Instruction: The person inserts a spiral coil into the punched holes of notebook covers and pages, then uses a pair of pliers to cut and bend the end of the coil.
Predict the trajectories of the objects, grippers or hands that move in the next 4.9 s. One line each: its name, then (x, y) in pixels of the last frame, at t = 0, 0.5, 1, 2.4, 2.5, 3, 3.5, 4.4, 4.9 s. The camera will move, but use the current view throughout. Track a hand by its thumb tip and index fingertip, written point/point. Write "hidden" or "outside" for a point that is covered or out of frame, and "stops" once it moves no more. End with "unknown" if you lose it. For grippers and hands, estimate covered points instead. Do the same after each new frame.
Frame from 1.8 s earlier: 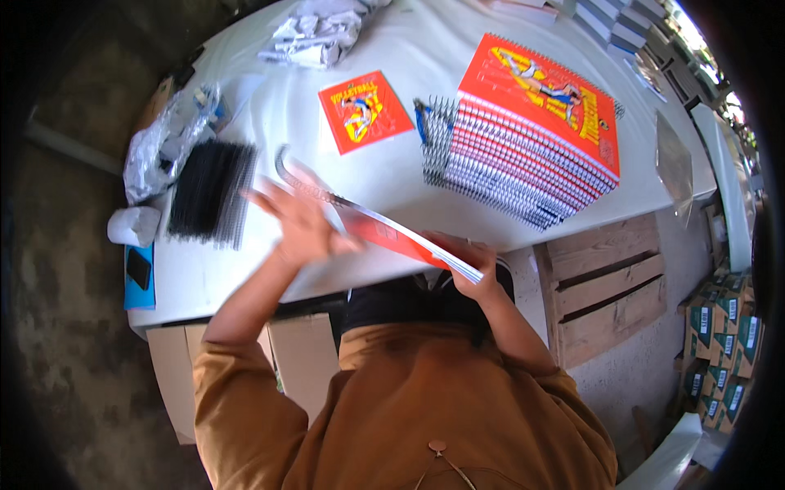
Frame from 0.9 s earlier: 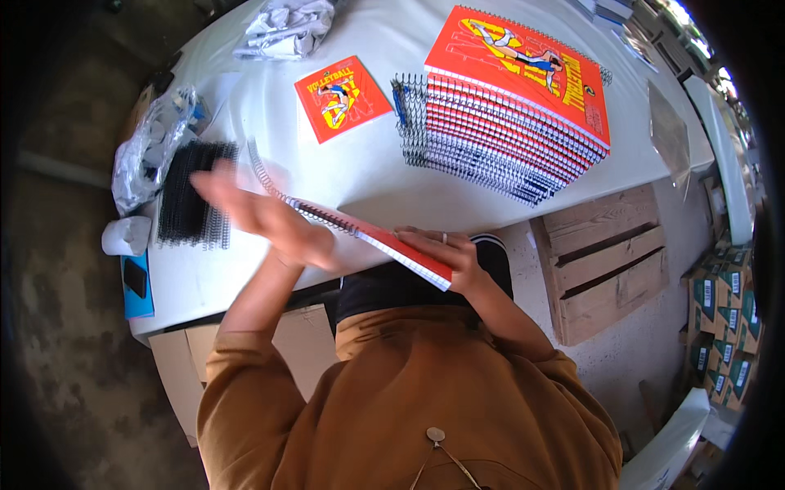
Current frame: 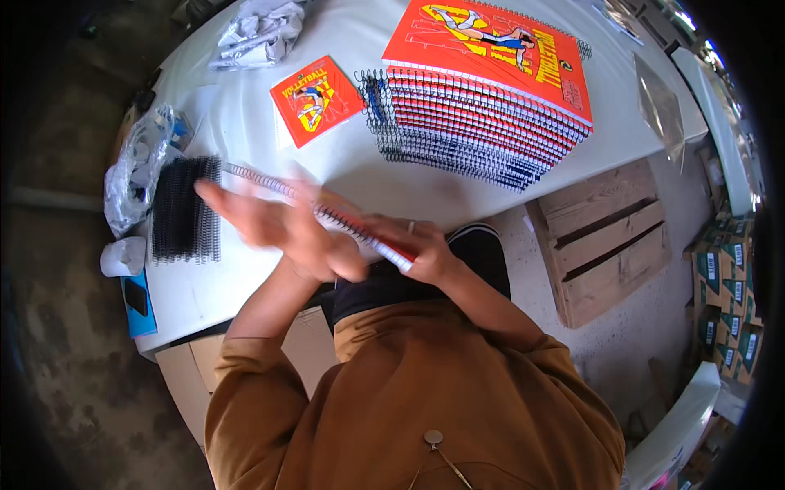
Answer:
red volleyball notebook: (356, 229) (342, 216) (341, 236) (495, 49) (490, 49) (497, 48) stops
red volleyball notebook: (316, 99) (316, 99) (316, 99) (316, 99) (316, 99) (322, 107) (349, 237) (370, 213) (377, 207)
black spiral coil: (307, 202) (330, 203) (322, 209) (488, 89) (481, 88) (486, 83) stops
left hand: (375, 258)/(334, 203) (422, 315)/(400, 237) (403, 233)/(411, 219) (379, 41)/(373, 54) (352, 43)/(349, 49) (322, 96)/(286, 75) (343, 236)/(293, 186) (330, 224)/(327, 212) (253, 199)/(247, 187)
right hand: (382, 251)/(370, 225) (376, 245)/(373, 208) (383, 239)/(379, 222) (583, 113)/(576, 92) (584, 120)/(579, 97) (415, 275)/(408, 252) (366, 300)/(346, 277) (406, 227)/(410, 202) (412, 211)/(403, 192)

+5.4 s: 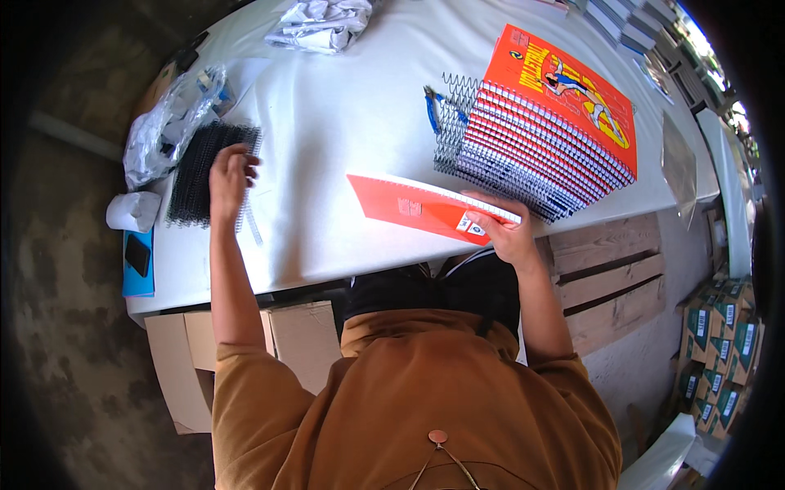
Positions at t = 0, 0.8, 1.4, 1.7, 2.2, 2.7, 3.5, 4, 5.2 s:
red volleyball notebook: (427, 209) (429, 207) (429, 214) (423, 218) (421, 224) (410, 237) (401, 247) (399, 233) (377, 233)
black spiral coil: (248, 208) (305, 209) (346, 175) (349, 178) (311, 174) (297, 186) (323, 204) (374, 214) (380, 207)
left hand: (254, 153)/(256, 154) (334, 158)/(335, 186) (344, 181)/(346, 162) (351, 191)/(353, 166) (349, 199)/(358, 168) (390, 245)/(334, 177) (408, 287)/(373, 217) (422, 305)/(424, 260) (443, 250)/(455, 238)
right hand: (469, 216)/(463, 198) (473, 215)/(466, 197) (466, 227)/(455, 206) (464, 232)/(452, 209) (462, 235)/(450, 213) (442, 253)/(438, 230) (432, 263)/(427, 237) (436, 254)/(429, 230) (424, 248)/(418, 228)

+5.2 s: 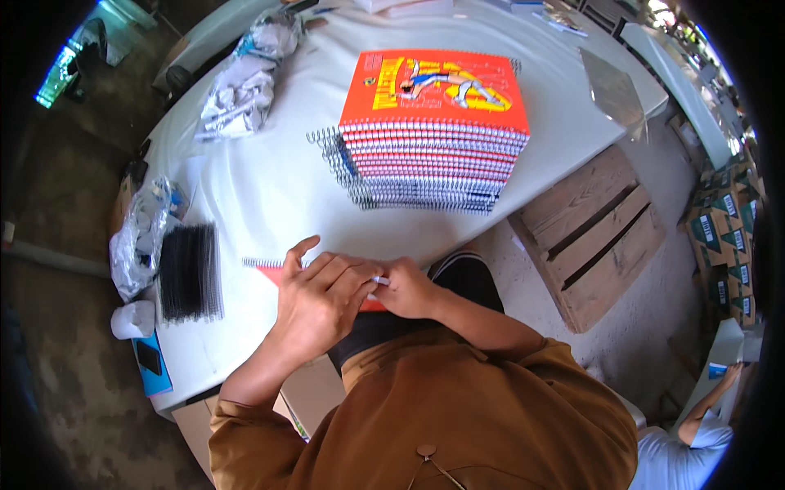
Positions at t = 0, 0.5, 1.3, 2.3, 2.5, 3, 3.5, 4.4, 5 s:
red volleyball notebook: (325, 285) (315, 178) (441, 90) (478, 79) (478, 79) (446, 82) (438, 107) (403, 107) (403, 107)
black spiral coil: (307, 266) (331, 81) (439, 44) hidden hidden (442, 44) hidden hidden (447, 55)
stack of red spiral notebooks: (429, 142) (429, 142) (429, 142) (429, 142) (429, 142) (428, 134) (418, 161) (407, 161) (407, 161)
blue-handled pliers: (345, 157) (345, 157) (345, 157) (282, 262) stops
clear plastic bag with scraps: (140, 236) (140, 236) (140, 236) (140, 236) (140, 236) (140, 236) (140, 236) (136, 255) (159, 277)
left hand: (369, 284)/(372, 271) (243, 232)/(187, 205) (319, 97)/(320, 106) (268, 266)/(263, 243) (318, 205)/(331, 196) (357, 148)/(388, 153) (364, 181)/(380, 174) (175, 284)/(165, 274) (234, 252)/(218, 234)
right hand: (364, 285)/(353, 270) (414, 211)/(412, 162) (526, 122)/(528, 105) (543, 182)/(529, 167) (538, 176)/(523, 162) (532, 175)/(517, 154) (546, 213)/(532, 187) (538, 211)/(521, 192) (539, 218)/(532, 194)

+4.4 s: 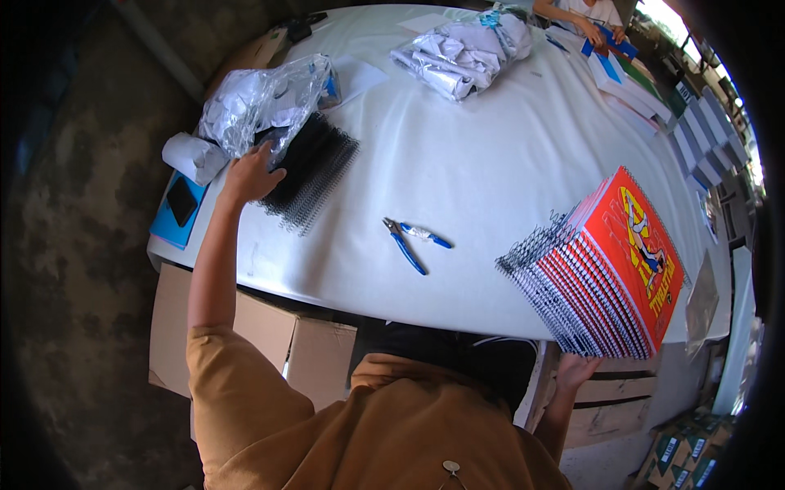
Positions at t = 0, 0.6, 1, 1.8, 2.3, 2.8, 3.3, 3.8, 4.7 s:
blue-handled pliers: (411, 240) (411, 240) (421, 248) (492, 315) (504, 302) (505, 299) (506, 300) (506, 307) (515, 300)
clear plastic bag with scraps: (263, 108) (319, 173) stops
left hand: (277, 165)/(273, 146) (380, 196)/(377, 166) (412, 270)/(425, 244) (492, 298)/(510, 310) (501, 281)/(517, 302) (502, 275)/(519, 301) (508, 271)/(525, 301) (512, 280)/(526, 310) (516, 275)/(531, 304)
right hand: (601, 354)/(601, 330) (605, 363)/(611, 341) (545, 366)/(554, 353) (516, 265)/(514, 251) (507, 258)/(511, 251) (514, 251)/(508, 251) (516, 251)/(509, 247) (516, 247)/(511, 245) (521, 249)/(520, 247)

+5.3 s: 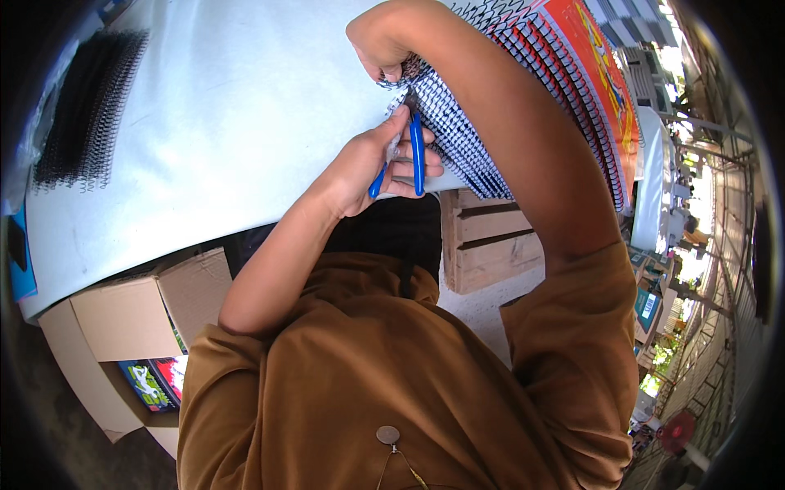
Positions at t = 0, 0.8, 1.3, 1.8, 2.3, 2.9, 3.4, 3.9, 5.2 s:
blue-handled pliers: (406, 141) (415, 135) (408, 130) (425, 139) (417, 135) (407, 119) (403, 114) (392, 143) (375, 141)
left hand: (399, 106)/(429, 144) (404, 96)/(439, 138) (402, 101)/(434, 139) (416, 96)/(447, 141) (410, 94)/(452, 137) (415, 99)/(420, 127) (409, 112)/(407, 135) (391, 107)/(420, 138) (382, 106)/(392, 142)
right hand: (391, 71)/(388, 71) (424, 62)/(394, 71) (419, 59)/(392, 70) (418, 49)/(398, 61) (429, 50)/(399, 54) (426, 50)/(393, 55) (427, 51)/(391, 55) (425, 46)/(389, 51) (413, 42)/(382, 48)

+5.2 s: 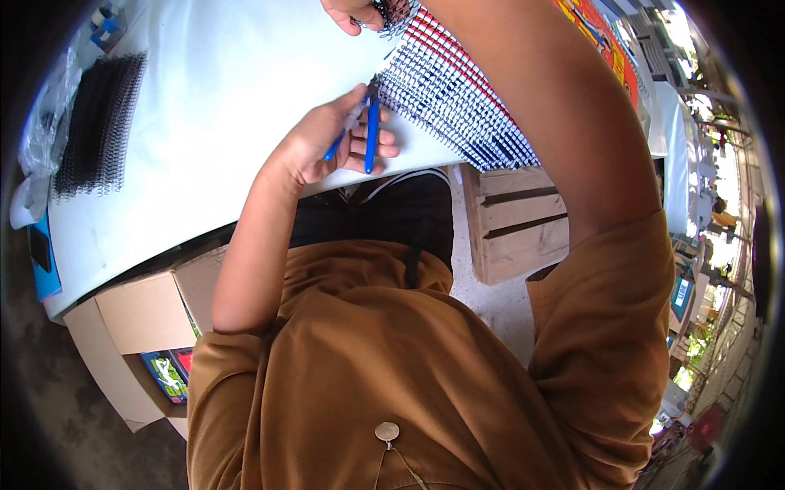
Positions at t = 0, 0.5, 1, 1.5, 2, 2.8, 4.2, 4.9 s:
blue-handled pliers: (363, 122) (361, 128) (364, 100) (344, 132) (395, 101) (401, 97) (415, 87) (407, 79)
left hand: (363, 87)/(381, 122) (368, 92)/(377, 128) (367, 101)/(349, 109) (354, 102)/(361, 131) (386, 62)/(430, 87) (380, 60)/(432, 92) (395, 36)/(447, 84) (375, 35)/(441, 78)
right hand: (380, 22)/(357, 34) (370, 26)/(354, 35) (360, 26)/(349, 36) (356, 23)/(342, 32) (388, 22)/(368, 33) (391, 17)/(371, 29) (392, 11)/(398, 12) outside/(428, 2)

